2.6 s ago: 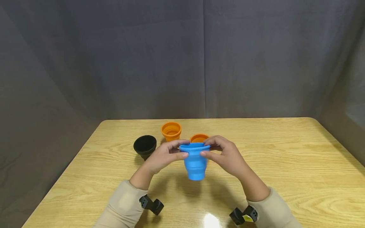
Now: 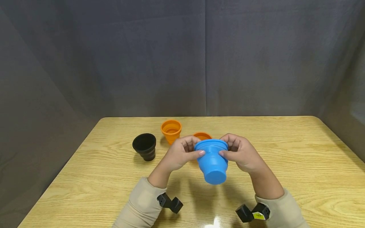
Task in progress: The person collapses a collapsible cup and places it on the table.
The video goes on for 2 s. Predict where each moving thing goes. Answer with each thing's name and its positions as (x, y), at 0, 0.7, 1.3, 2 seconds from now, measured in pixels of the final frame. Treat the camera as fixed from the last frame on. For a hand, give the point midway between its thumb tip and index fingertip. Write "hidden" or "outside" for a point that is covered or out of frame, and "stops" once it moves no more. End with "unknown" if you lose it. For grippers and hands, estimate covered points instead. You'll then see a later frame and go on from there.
blue collapsible cup: (213, 160) (213, 152) (212, 146) (212, 148)
left hand: (204, 149) (204, 144) (204, 137) (202, 139)
right hand: (217, 149) (217, 143) (217, 139) (218, 146)

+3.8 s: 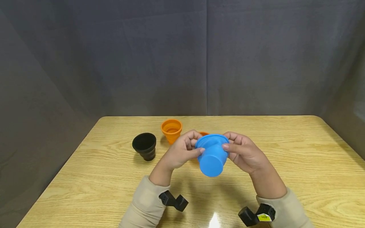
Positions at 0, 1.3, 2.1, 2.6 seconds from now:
blue collapsible cup: (212, 154) (215, 153) (212, 146) (213, 146)
left hand: (205, 145) (205, 141) (199, 135) (201, 136)

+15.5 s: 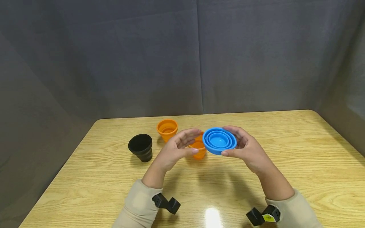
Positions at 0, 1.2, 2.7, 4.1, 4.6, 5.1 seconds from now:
blue collapsible cup: (220, 141) (244, 141) (267, 146) (266, 150) stops
left hand: (199, 138) (191, 139) (195, 142) (192, 139) (193, 139) (195, 139)
right hand: (220, 138) (242, 139) (265, 141) (264, 147) (256, 137) (236, 136)

